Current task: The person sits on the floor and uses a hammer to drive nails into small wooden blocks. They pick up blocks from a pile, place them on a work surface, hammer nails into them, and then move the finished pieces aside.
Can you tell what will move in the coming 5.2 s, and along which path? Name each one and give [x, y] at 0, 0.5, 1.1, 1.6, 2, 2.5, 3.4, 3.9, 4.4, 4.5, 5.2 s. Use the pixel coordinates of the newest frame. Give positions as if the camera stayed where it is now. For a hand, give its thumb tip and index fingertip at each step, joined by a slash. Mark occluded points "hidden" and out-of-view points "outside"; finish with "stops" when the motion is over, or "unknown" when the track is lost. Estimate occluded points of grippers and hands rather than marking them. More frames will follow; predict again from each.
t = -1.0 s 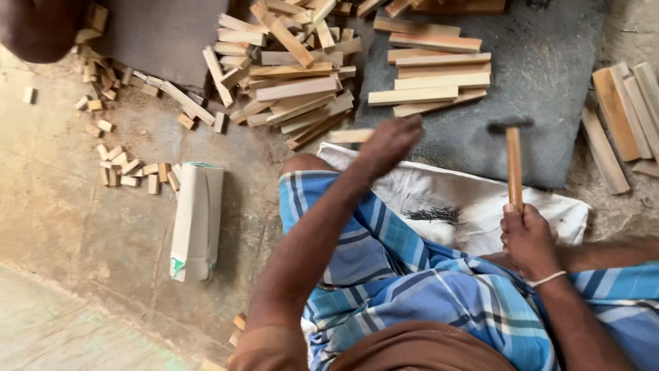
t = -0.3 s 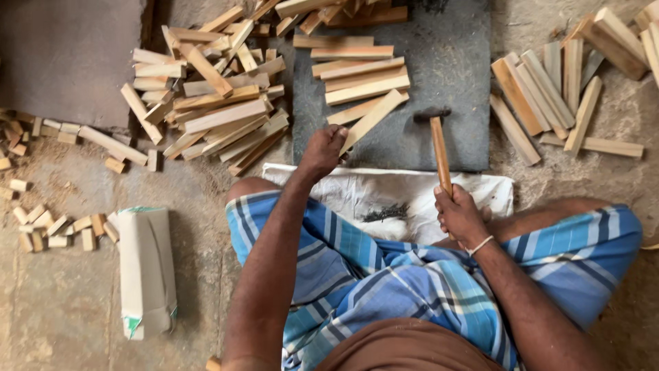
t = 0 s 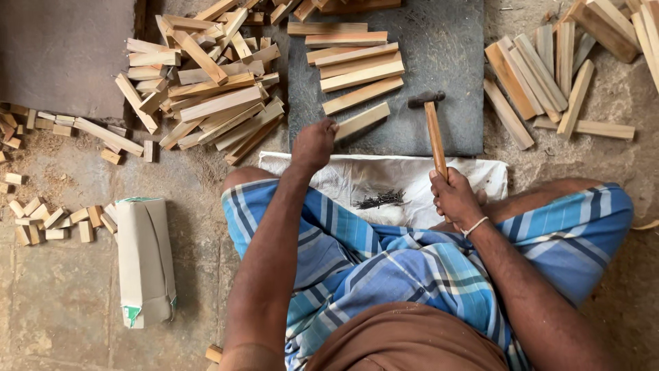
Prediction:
hammer with wooden handle: [436, 141] [435, 159] [417, 150] [406, 153] [416, 148] [417, 149] [423, 145] [403, 151] [408, 136] [423, 134] [407, 156]
pale yellow wooden block: [357, 123] [337, 142] [337, 142] [337, 142] [337, 142] [337, 142] [326, 136] stops
left hand: [335, 127]/[334, 129] [390, 176]/[395, 168] [397, 197]/[398, 192] [383, 192]/[385, 186] [395, 203]/[406, 198] [386, 184]/[382, 170] [358, 126]/[356, 113] [360, 128]/[357, 116] [355, 132]/[356, 111] [358, 127]/[366, 112] [387, 185]/[391, 181]
right hand: [431, 173]/[434, 183] [435, 189]/[440, 202] [422, 184]/[427, 197] [415, 190]/[418, 197] [420, 182]/[426, 194] [419, 183]/[425, 194] [423, 181]/[424, 190] [420, 189]/[432, 180] [426, 181]/[434, 172] [433, 176]/[441, 174] [419, 191]/[419, 197]

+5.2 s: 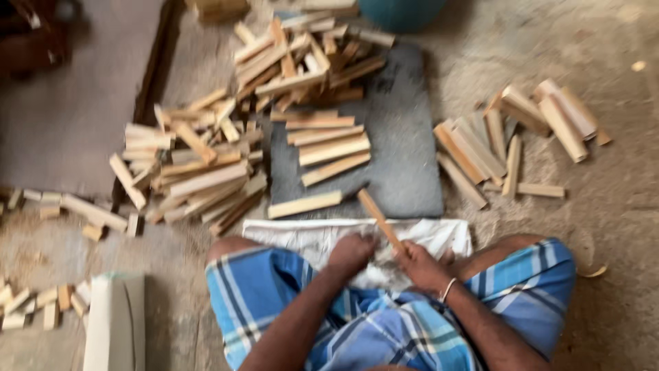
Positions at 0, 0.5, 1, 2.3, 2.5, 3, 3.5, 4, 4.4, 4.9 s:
hammer with wooden handle: [380, 221] [389, 211] [390, 211] [386, 214] [376, 209] [412, 212] [397, 207] [390, 232] stops
pale yellow wooden block: [305, 204] [305, 204] [305, 204] [300, 209] [300, 209] [302, 208] [299, 207] [264, 197] [159, 147] hidden
left hand: [364, 248]/[367, 244] [366, 255]/[366, 251] [364, 252]/[364, 250] [334, 203]/[332, 189] [333, 204]/[331, 190] [322, 203]/[320, 178] [319, 203]/[327, 187] [249, 193]/[247, 177] [255, 164]/[253, 150] [320, 201]/[321, 195]
right hand: [394, 253]/[395, 259] [395, 243]/[401, 253] [393, 244]/[399, 252] [394, 243]/[400, 254] [395, 251]/[403, 243] [418, 251]/[423, 239] [413, 244]/[421, 243] [408, 291]/[395, 264] outside [398, 336]/[370, 314]

